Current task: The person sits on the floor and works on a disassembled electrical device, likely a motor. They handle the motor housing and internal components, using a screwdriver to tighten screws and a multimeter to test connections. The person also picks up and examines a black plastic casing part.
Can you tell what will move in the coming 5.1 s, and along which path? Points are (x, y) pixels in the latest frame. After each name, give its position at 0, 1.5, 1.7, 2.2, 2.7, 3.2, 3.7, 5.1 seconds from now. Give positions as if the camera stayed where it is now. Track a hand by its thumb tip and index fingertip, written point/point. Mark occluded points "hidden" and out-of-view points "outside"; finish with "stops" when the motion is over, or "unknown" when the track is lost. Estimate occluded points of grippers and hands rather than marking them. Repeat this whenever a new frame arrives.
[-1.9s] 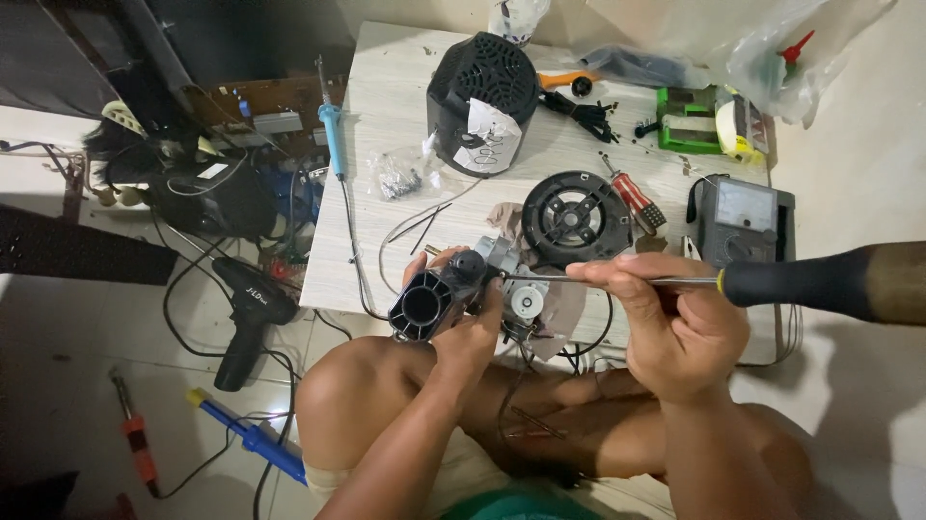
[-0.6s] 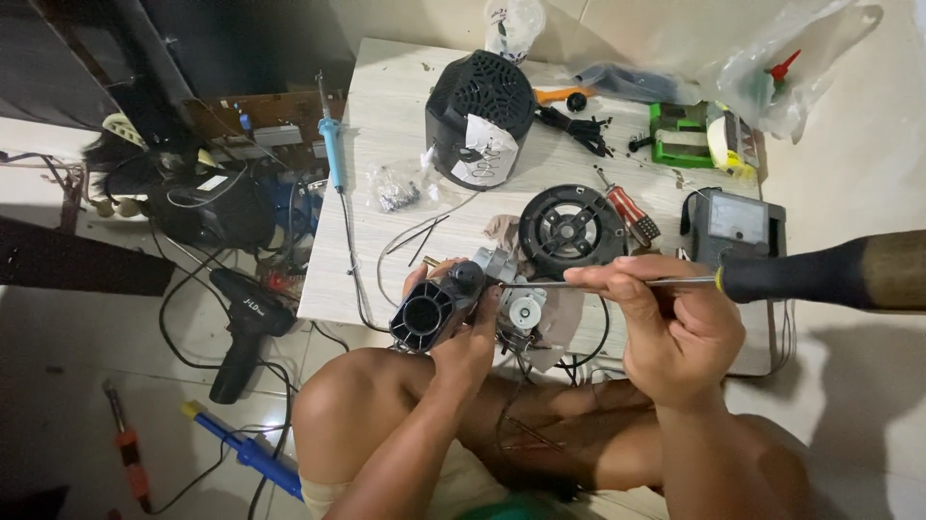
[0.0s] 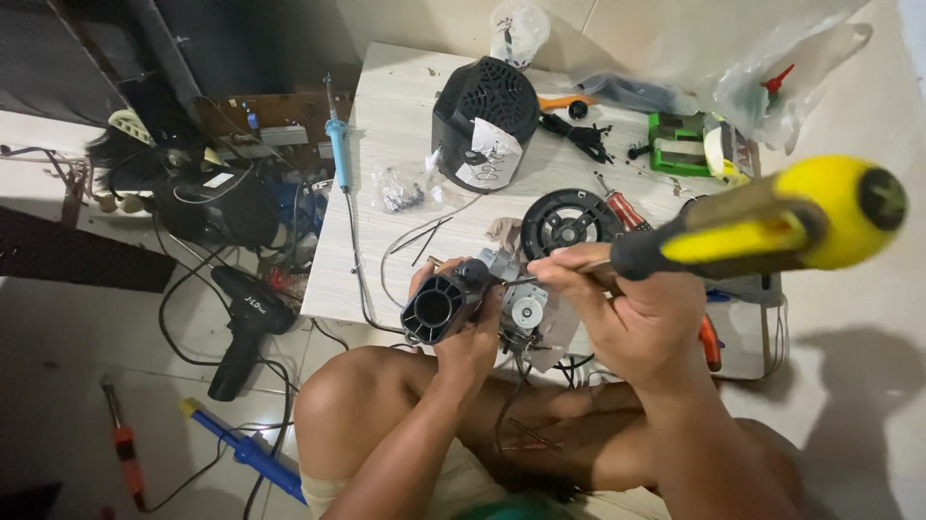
long yellow and black screwdriver: (637, 256) (600, 244) (609, 240) (595, 243) (599, 240) (570, 220) (602, 221) (646, 218)
left hand: (495, 293)/(443, 261) (486, 304)/(445, 265) (488, 304)/(448, 264) (490, 304)/(442, 263) (491, 306)/(443, 264) (488, 303)/(444, 262) (485, 304)/(468, 261) (485, 305)/(467, 261)
right hand: (548, 273)/(563, 261) (529, 264)/(553, 249) (533, 265)/(549, 251) (548, 264)/(552, 247) (547, 265)/(549, 248) (548, 259)/(534, 233) (551, 253)/(563, 236) (586, 231)/(619, 181)

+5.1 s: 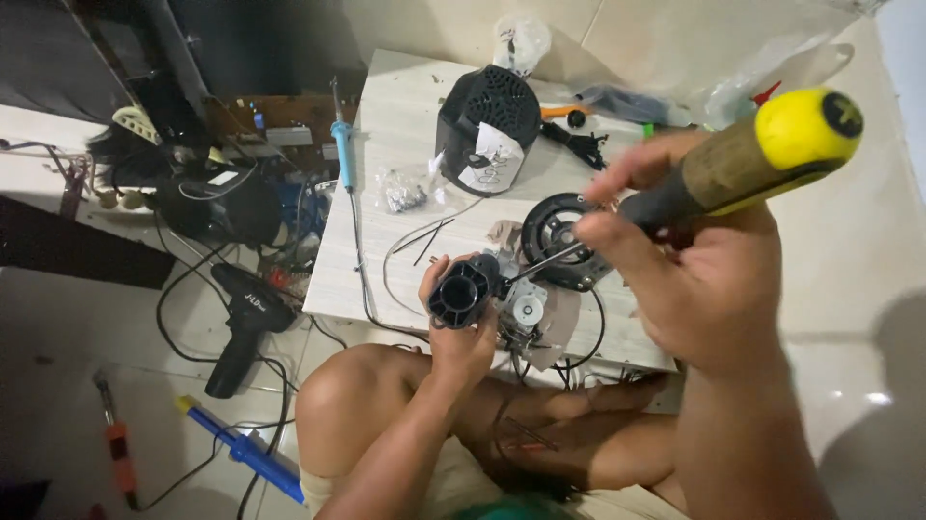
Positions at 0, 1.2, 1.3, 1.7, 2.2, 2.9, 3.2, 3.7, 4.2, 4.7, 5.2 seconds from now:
long yellow and black screwdriver: (648, 212) (654, 212) (646, 210) (639, 208) (645, 207) (713, 177) outside (680, 266) (644, 253) (617, 255) (627, 230)
left hand: (485, 303)/(469, 259) (498, 301)/(448, 257) (497, 301)/(449, 254) (502, 294)/(455, 252) (494, 301)/(456, 257) (482, 297)/(449, 262) (486, 295)/(461, 254) (491, 292)/(466, 257) (490, 291)/(459, 248) (489, 304)/(473, 255) (484, 297)/(462, 255)
right hand: (591, 225)/(623, 178) (618, 228)/(649, 181) (639, 235)/(638, 163) (619, 235)/(641, 186) (605, 232)/(641, 179) (681, 209)/(701, 168) outside (665, 232)/(661, 233) (621, 232)/(617, 233) (581, 237)/(583, 241) (605, 220)/(592, 219)

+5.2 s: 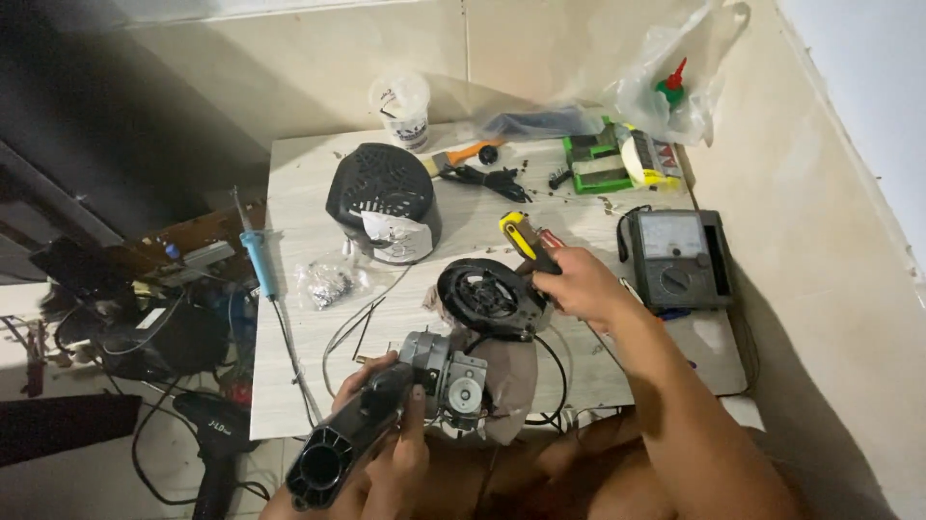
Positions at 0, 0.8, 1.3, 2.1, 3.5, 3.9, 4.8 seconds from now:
long yellow and black screwdriver: (564, 283) (530, 238) (554, 226) (504, 353) (502, 408) (603, 491) outside
metal fan motor with black plastic neck: (408, 391) (403, 392) (396, 405) (425, 402) (432, 418) (430, 414) (434, 408)
left hand: (419, 399)/(384, 362) (412, 391)/(362, 363) (413, 396)/(356, 368) (416, 423)/(379, 362) (427, 404)/(402, 370) (442, 421)/(407, 375) (442, 414)/(401, 371)
right hand: (536, 278)/(526, 277) (503, 248)/(504, 228) (513, 230)/(532, 246) (479, 364)/(501, 359) (461, 377)/(473, 394) outside/(604, 414) outside/(472, 457)

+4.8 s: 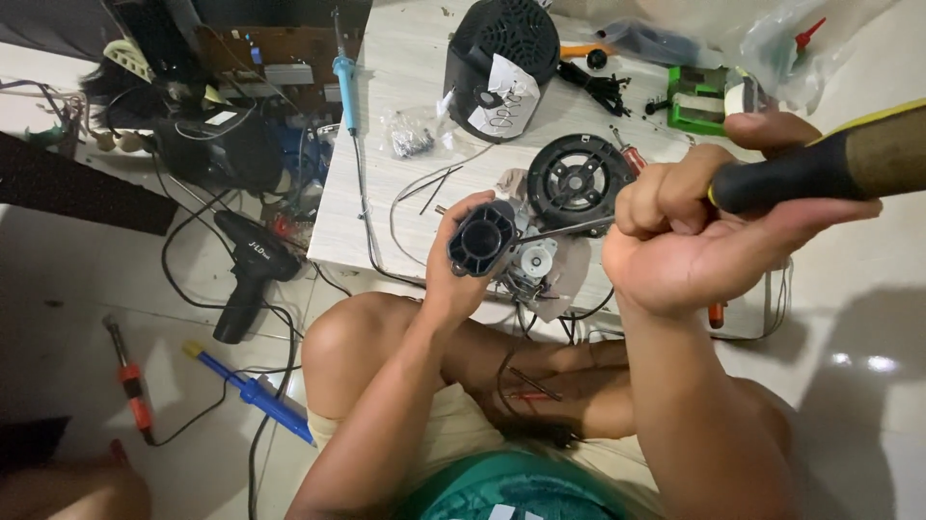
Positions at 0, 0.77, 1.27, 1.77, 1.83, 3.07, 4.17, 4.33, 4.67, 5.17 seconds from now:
long yellow and black screwdriver: (726, 189) (627, 110) (601, 127) (589, 135) (589, 136) (589, 159) (596, 185) (595, 175) (610, 164) (611, 165)
metal fan motor with black plastic neck: (505, 246) (502, 245) (490, 248) (490, 247) (502, 248) (508, 246) (498, 230) stops
left hand: (510, 255)/(484, 203) (507, 256)/(482, 204) (504, 273)/(485, 202) (489, 265)/(467, 203) (491, 263)/(472, 201) (506, 257)/(488, 197) (492, 244)/(484, 208) (489, 244)/(482, 209) (491, 243)/(480, 210) (506, 253)/(484, 212)
right hand: (852, 234)/(742, 128) (607, 128)/(608, 69) unknown

